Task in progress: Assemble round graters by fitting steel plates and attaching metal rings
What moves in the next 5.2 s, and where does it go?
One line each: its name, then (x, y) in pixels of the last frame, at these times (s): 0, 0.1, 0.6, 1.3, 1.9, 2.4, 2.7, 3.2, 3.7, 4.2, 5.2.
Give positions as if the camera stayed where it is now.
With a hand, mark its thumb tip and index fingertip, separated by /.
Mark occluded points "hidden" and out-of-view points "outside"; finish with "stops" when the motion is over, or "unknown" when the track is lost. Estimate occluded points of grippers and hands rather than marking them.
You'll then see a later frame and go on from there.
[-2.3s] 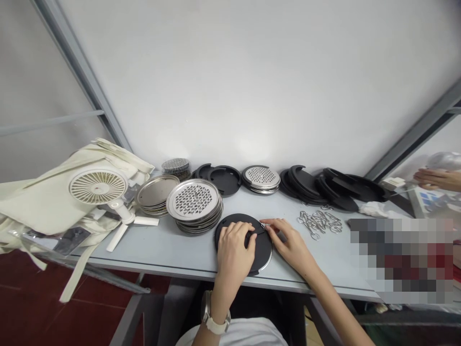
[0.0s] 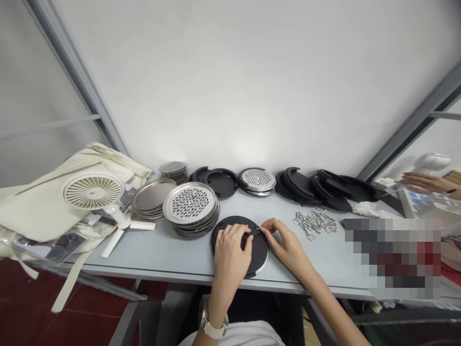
right hand: (265, 229)/(262, 230) (265, 229)/(264, 232) (265, 229)/(264, 233) (266, 228)/(263, 232) (264, 227)/(258, 229) (265, 230)/(256, 226) (264, 231)/(257, 225) (264, 231)/(258, 226) (267, 227)/(265, 225) (264, 227)/(261, 230) (264, 231)/(256, 223)

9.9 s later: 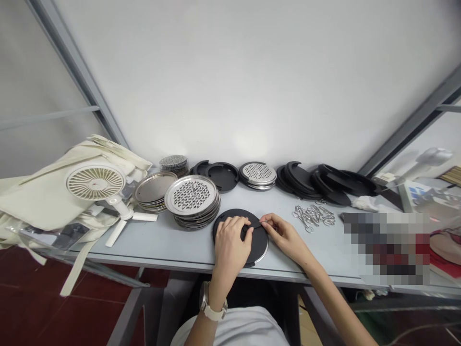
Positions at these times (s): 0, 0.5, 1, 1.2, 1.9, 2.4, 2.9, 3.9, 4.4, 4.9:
round black-backed steel grater: (241, 237) (240, 237) (239, 237) (240, 237) (240, 237) (240, 238) (241, 238) (247, 232) (254, 222) (266, 220)
left hand: (249, 228)/(253, 227) (248, 228)/(252, 227) (249, 228)/(252, 227) (249, 228)/(252, 226) (248, 228)/(252, 227) (249, 228)/(252, 226) (274, 289)/(263, 231) (261, 257)/(277, 241) (253, 235)/(256, 210) unknown
right hand: (264, 223)/(259, 221) (267, 218)/(264, 220) (262, 219)/(258, 220) (264, 219)/(256, 219) (263, 225)/(258, 220) (263, 225)/(260, 220) (263, 226)/(260, 221) (293, 215)/(290, 211) (282, 217)/(272, 211) (281, 202)/(277, 209)

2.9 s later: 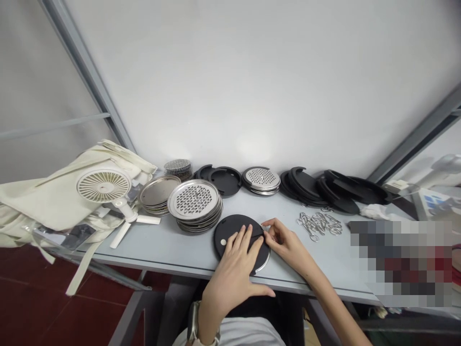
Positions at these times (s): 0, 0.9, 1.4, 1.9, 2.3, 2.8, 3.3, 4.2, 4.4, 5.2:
round black-backed steel grater: (242, 244) (248, 239) (255, 229) (269, 227) (267, 173) (265, 174) stops
left hand: (276, 300)/(265, 238) (263, 265)/(279, 249) (254, 242)/(258, 216) unknown
right hand: (265, 233)/(263, 228) (297, 222)/(293, 219) (285, 225)/(274, 217) (284, 209)/(281, 216) (274, 171)/(275, 180) (276, 175)/(279, 187) (271, 181)/(275, 187) (274, 178)/(282, 179) (275, 178)/(284, 176) (269, 182)/(268, 180)

